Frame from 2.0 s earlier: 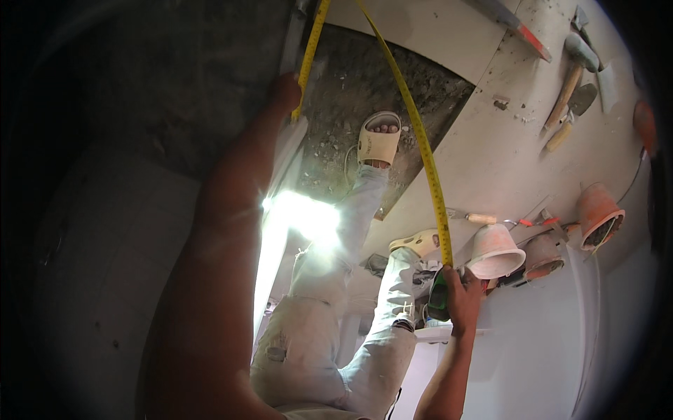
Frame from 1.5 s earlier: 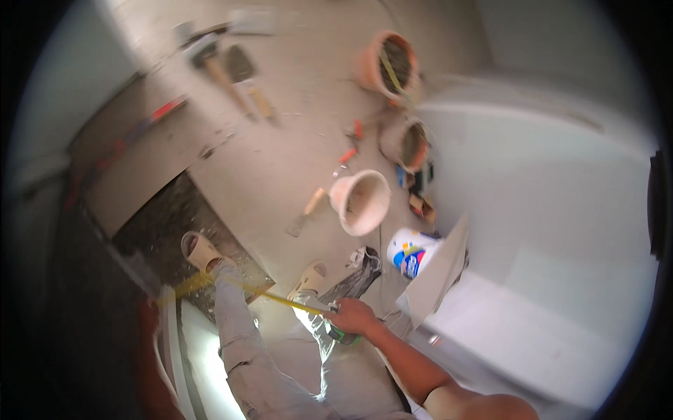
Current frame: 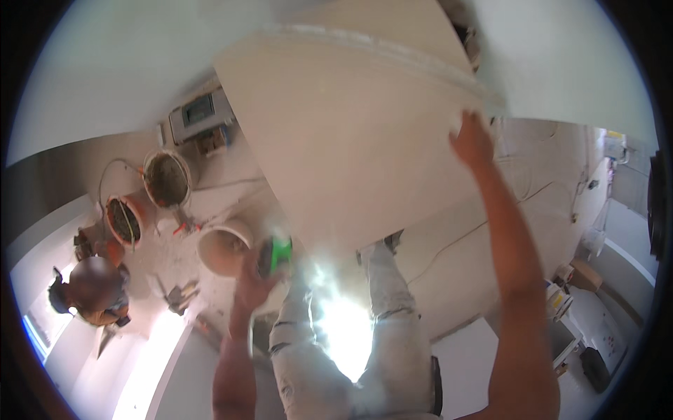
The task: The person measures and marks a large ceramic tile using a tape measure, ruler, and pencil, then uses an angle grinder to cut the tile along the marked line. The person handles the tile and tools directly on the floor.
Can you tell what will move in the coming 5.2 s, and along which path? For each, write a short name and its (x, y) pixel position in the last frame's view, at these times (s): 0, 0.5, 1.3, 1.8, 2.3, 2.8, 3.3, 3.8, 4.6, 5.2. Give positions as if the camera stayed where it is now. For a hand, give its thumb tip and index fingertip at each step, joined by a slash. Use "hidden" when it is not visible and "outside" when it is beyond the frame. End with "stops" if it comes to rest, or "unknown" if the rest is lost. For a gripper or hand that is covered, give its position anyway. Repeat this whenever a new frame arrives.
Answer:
green and black tape measure: (276, 256) (313, 118) (301, 114) (301, 114) (301, 114) (301, 114) (301, 114) (301, 114) (306, 110) (330, 258)
long metal straightedge: (384, 50) (368, 61) (361, 149) (360, 149) (361, 148) (365, 152) (369, 154) (370, 153) (371, 152) (432, 138)
black and white marker pen: hidden hidden hidden hidden hidden (440, 178) (400, 152) (401, 159) (443, 238) (469, 259)
left hand: (283, 271)/(264, 242) (306, 137)/(304, 98) (371, 183)/(348, 124) (365, 182)/(346, 124) unknown
right hand: (453, 132)/(464, 111) (437, 113)/(441, 95) (382, 236)/(401, 226) (385, 243)/(401, 230) (387, 242)/(404, 230) (440, 178)/(438, 174) (399, 157)/(401, 146) (401, 162)/(400, 155) (394, 225)/(409, 213) (452, 260)/(461, 243)

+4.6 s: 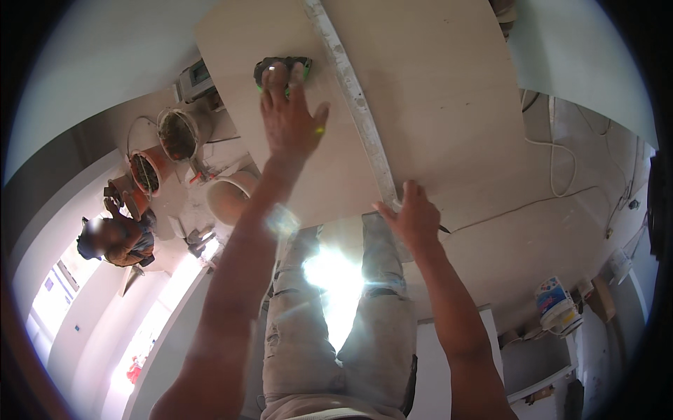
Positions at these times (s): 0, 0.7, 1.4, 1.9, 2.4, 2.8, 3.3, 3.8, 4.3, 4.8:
green and black tape measure: (282, 71) (310, 226) (261, 217) (235, 205) stops
long metal straightedge: (363, 115) (431, 108) (229, 186) (215, 179) (204, 172) stops
black and white marker pen: (441, 227) (461, 261) (324, 262) (261, 213) (267, 241) (271, 262) (235, 223) (230, 231) (217, 241) hidden
left hand: (325, 106)/(300, 66) (282, 228)/(303, 219) (275, 215)/(258, 219) (277, 237)/(266, 232) (302, 268)/(310, 261) (270, 264)/(276, 261) (240, 259)/(251, 260) (233, 254)/(245, 255) (245, 261)/(262, 256) (321, 281)/(314, 275)
right hand: (387, 200)/(407, 190) (442, 256)/(458, 239) (307, 268)/(317, 250) (252, 221)/(259, 206) (243, 214)/(246, 205) (268, 263)/(272, 256) (236, 236)/(244, 234) (215, 225)/(223, 227) (223, 256)/(220, 241) (398, 291)/(404, 268)

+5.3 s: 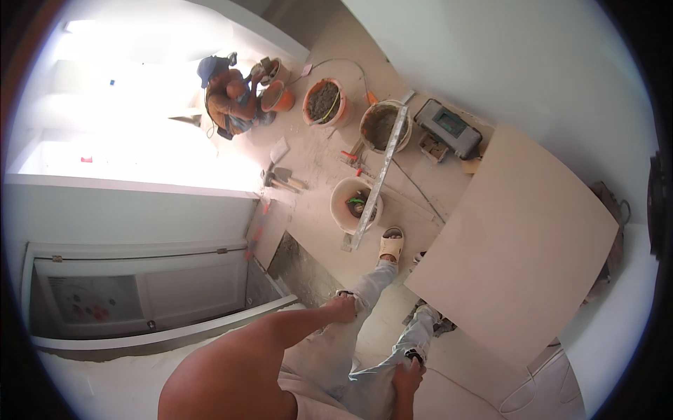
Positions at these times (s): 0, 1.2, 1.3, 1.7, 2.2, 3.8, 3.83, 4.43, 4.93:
large beige ceramic tile: (515, 247) (527, 256) (524, 265) (522, 272) (440, 367) outside outside hidden hidden
left hand: (356, 316)/(349, 303) (533, 150)/(535, 131) (541, 154)/(540, 133) (555, 143)/(533, 126) (499, 217)/(466, 182) outside outside unknown
right hand: (398, 365)/(417, 358) (431, 317)/(422, 310) (434, 319)/(430, 306) (434, 317)/(428, 309) (368, 396)/(352, 384) outside outside outside unknown

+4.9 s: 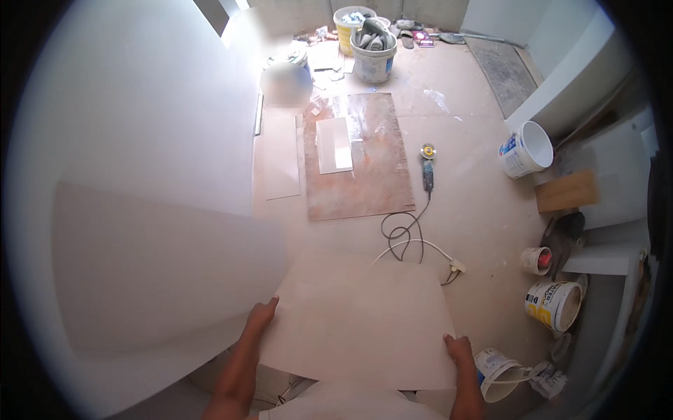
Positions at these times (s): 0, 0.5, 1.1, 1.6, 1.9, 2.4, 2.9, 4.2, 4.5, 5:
large beige ceramic tile: (361, 320) (352, 248) (350, 158) (351, 148) stops
teal angle grinder: (428, 169) (428, 169) (428, 169) (428, 169) (428, 169) (431, 165) (436, 162) (367, 145) (367, 143) (364, 138)
left hand: (277, 296)/(263, 308) (271, 219)/(260, 238) (285, 154)/(284, 165) (298, 149)/(296, 159) (296, 150)/(295, 164) (298, 155)/(291, 157) (316, 167)/(309, 161) (362, 175)/(365, 166) (360, 173)/(362, 164) (359, 167)/(358, 160)
right hand: (446, 335)/(458, 341) (442, 263)/(449, 277) (410, 159)/(415, 169) (402, 147)/(408, 156) (400, 149)/(408, 155) (425, 177)/(441, 176) (432, 176)/(439, 176) (361, 159)/(365, 157) (359, 157)/(364, 157) (356, 153)/(364, 154)

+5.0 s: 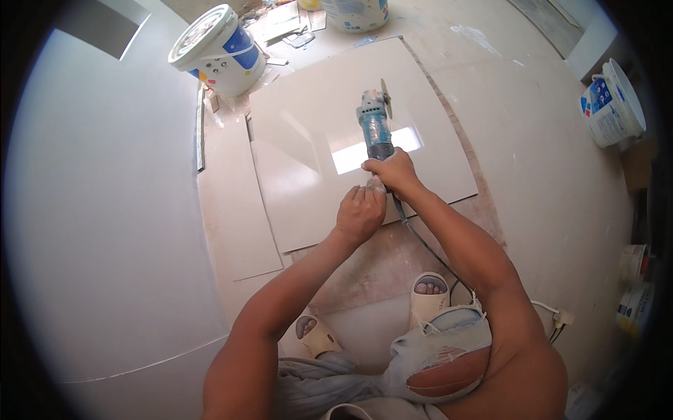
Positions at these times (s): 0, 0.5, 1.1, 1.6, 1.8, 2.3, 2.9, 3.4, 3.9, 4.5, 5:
teal angle grinder: (376, 129) (366, 121) (327, 82) (329, 67) stops
left hand: (380, 196)/(376, 182) (335, 219)/(320, 177) (329, 219)/(304, 170) (333, 222)/(307, 172) stops
right hand: (366, 165)/(382, 161) (358, 156)/(374, 147) (319, 110)/(337, 103) (318, 91)/(333, 90) (318, 89)/(332, 89) (319, 89)/(333, 91) (320, 90)/(333, 92) stops

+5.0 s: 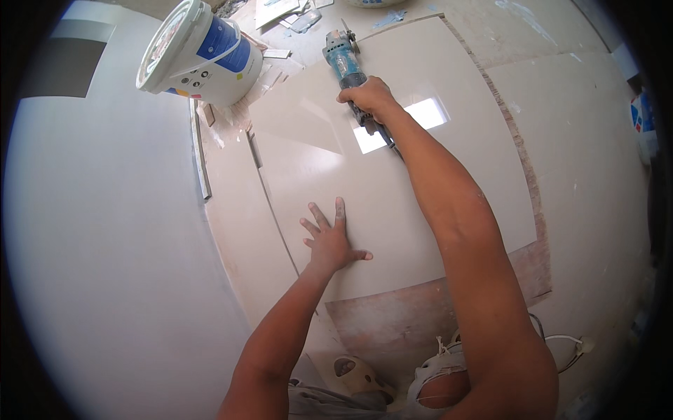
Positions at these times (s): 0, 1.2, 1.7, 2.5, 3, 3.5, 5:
teal angle grinder: (345, 64) (350, 76) (354, 80) (359, 89) (362, 93) (365, 100) (379, 117)
right hand: (341, 99)/(358, 96) (345, 111)/(362, 107) (348, 118)/(367, 111) (353, 128)/(368, 122) (357, 135)/(374, 127) (361, 141)/(377, 133) (375, 162)/(391, 150)

